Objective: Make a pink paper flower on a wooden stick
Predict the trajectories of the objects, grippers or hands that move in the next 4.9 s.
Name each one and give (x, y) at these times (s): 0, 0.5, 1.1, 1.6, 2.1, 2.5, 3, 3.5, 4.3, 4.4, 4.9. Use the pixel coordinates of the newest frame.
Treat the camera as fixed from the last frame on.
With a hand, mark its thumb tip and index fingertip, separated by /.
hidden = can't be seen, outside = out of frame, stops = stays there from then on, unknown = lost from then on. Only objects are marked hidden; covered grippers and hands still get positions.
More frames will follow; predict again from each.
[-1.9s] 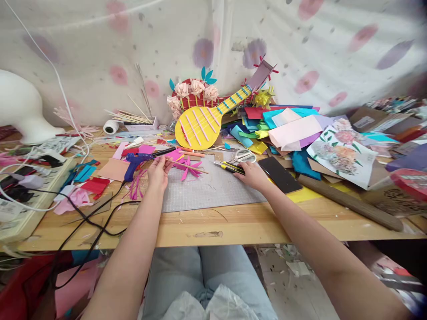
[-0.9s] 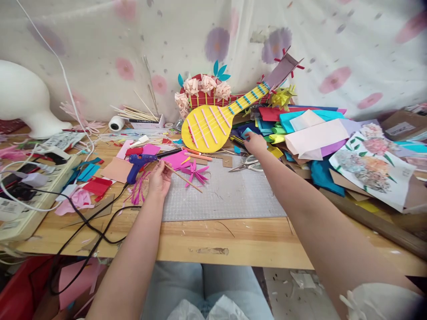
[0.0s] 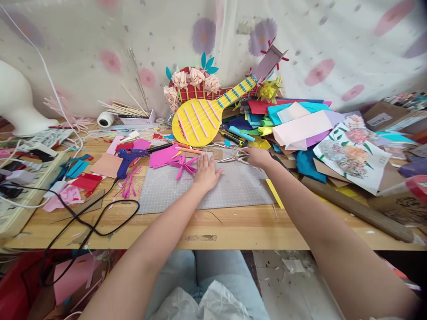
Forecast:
thin wooden stick: hidden hidden hidden hidden hidden hidden (216, 155) (234, 155) (220, 146) (218, 147) (229, 151)
white-handled scissors: (237, 157) (250, 150) (241, 144) (249, 151) stops
L-shaped brown cardboard piece: (217, 154) (218, 154) (221, 167) (222, 164) (219, 161) (217, 165) (224, 165) (241, 164) (221, 148) (219, 149) (236, 158)
left hand: (222, 169)/(212, 157) (225, 161)/(217, 152) (214, 180)/(217, 170) (219, 166)/(210, 151) (215, 167)/(215, 158) (208, 169)/(212, 157) (203, 167)/(205, 156) (220, 175)/(216, 164) (189, 149)/(188, 137) (183, 150)/(180, 137) (191, 172)/(178, 151)
right hand: (248, 159)/(241, 154) (251, 153)/(255, 154) (247, 149)/(244, 144) (232, 158)/(224, 156) (216, 170)/(224, 157) (214, 177)/(217, 163) (225, 165)/(230, 165) (247, 164)/(247, 165) (225, 148)/(223, 147) (224, 151)/(222, 151) (241, 159)/(240, 153)

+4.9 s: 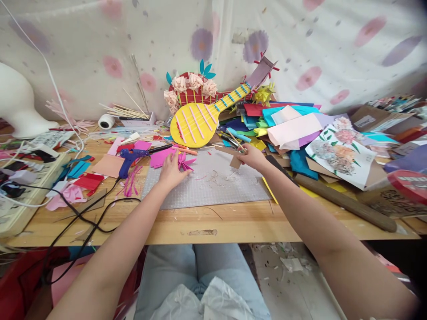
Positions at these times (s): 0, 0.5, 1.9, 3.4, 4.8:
pink paper flower: (183, 163) (184, 165) hidden (201, 161) (201, 161)
thin wooden stick: (227, 151) (232, 162) (210, 156) (241, 163) hidden
L-shaped brown cardboard piece: (234, 158) (237, 166) (203, 169) (227, 155) (233, 153)
left hand: (191, 171)/(179, 151) (184, 175)/(185, 159) unknown
right hand: (238, 158)/(237, 153) (238, 177)/(241, 166) (210, 165)/(208, 167) (229, 155)/(229, 160) (213, 159)/(215, 161)

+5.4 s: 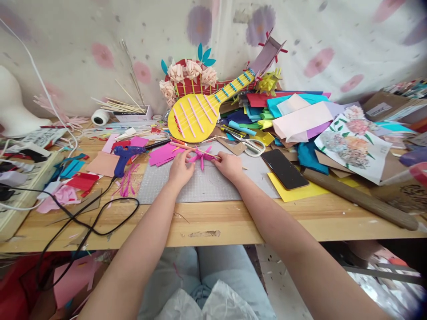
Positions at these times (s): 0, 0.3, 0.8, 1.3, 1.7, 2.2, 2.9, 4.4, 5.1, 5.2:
pink paper flower: (202, 156) (202, 156) (202, 156) (206, 154) (203, 160) (201, 162) (201, 158) (204, 164) stops
thin wooden stick: (225, 162) (228, 162) (226, 160) (228, 163) (224, 162) (217, 159) (206, 154) (226, 160) stops
left hand: (192, 163)/(192, 151) (184, 172)/(187, 159) (155, 159)/(155, 152) (199, 152)/(198, 145) (201, 159)/(198, 154) (200, 163)/(199, 155) (204, 163)/(202, 154) (203, 161)/(197, 151) (202, 162)/(194, 153) (202, 163)/(194, 153)
right hand: (213, 159)/(217, 161) (215, 159)/(221, 163) (215, 153)/(219, 158) (212, 158)/(216, 156) (212, 157)/(212, 157) (204, 163)/(204, 161) (208, 161)/(202, 152) (214, 157)/(214, 160) (211, 160)/(214, 163) (210, 161)/(214, 163)

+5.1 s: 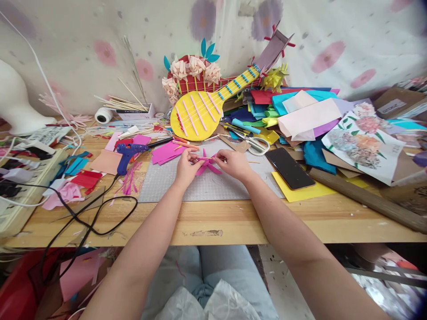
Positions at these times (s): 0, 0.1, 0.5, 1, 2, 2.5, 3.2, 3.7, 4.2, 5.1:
left hand: (204, 161)/(197, 151) (204, 161)/(197, 152) (205, 161)/(200, 152) (205, 160)/(201, 153) (205, 160)/(206, 162) (206, 162)/(207, 164) (205, 160)/(204, 163) stops
right hand: (214, 158)/(217, 161) (213, 159)/(217, 162) (210, 158)/(215, 162) (205, 159)/(213, 164) (209, 162)/(209, 158) (210, 160)/(210, 162) (210, 158)/(209, 160) (208, 162)/(208, 164) stops

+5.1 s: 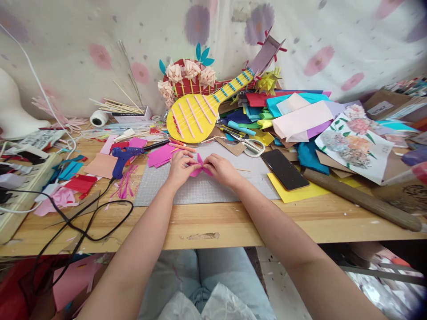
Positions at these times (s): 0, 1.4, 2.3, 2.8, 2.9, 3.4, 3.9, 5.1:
pink paper flower: (200, 165) (195, 155) (195, 157) (195, 153) (196, 152) (200, 155) (197, 153) (191, 150)
thin wooden stick: (225, 168) (225, 168) (221, 170) (223, 168) (221, 167) (216, 172) (215, 169) (211, 168)
left hand: (200, 164)/(197, 165) (200, 159)/(197, 162) (199, 158)/(195, 159) (196, 155)/(193, 157) (195, 155)/(193, 155) (195, 158)/(195, 156) (200, 157)/(198, 156) (190, 153)/(187, 154)
right hand: (204, 165)/(203, 167) (202, 155)/(202, 157) (200, 157)/(201, 159) (196, 160)/(196, 160) (197, 159)/(199, 157) (204, 163)/(205, 147) (197, 155)/(202, 156) (200, 165)/(206, 170)

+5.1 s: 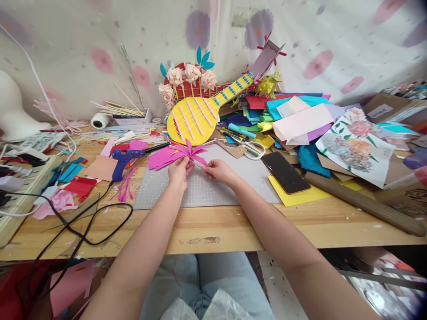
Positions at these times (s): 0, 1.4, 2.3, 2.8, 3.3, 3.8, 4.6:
pink paper flower: (191, 153) (190, 158) (190, 160) (190, 159) (187, 157) (187, 156) (179, 154)
thin wooden stick: (211, 171) (205, 167) (202, 168) (202, 167) (200, 168) (200, 166) (208, 161)
left hand: (190, 155)/(187, 157) (189, 159)/(188, 160) (188, 162)/(189, 162) (188, 159)/(189, 161) (185, 154)/(183, 161) (186, 155)/(185, 160) (180, 158)/(176, 160)
right hand: (200, 168)/(206, 173) (203, 165)/(210, 171) (200, 168)/(206, 174) (202, 167)/(207, 170) (199, 168)/(204, 169) (200, 166)/(204, 167) (217, 166)/(216, 165)

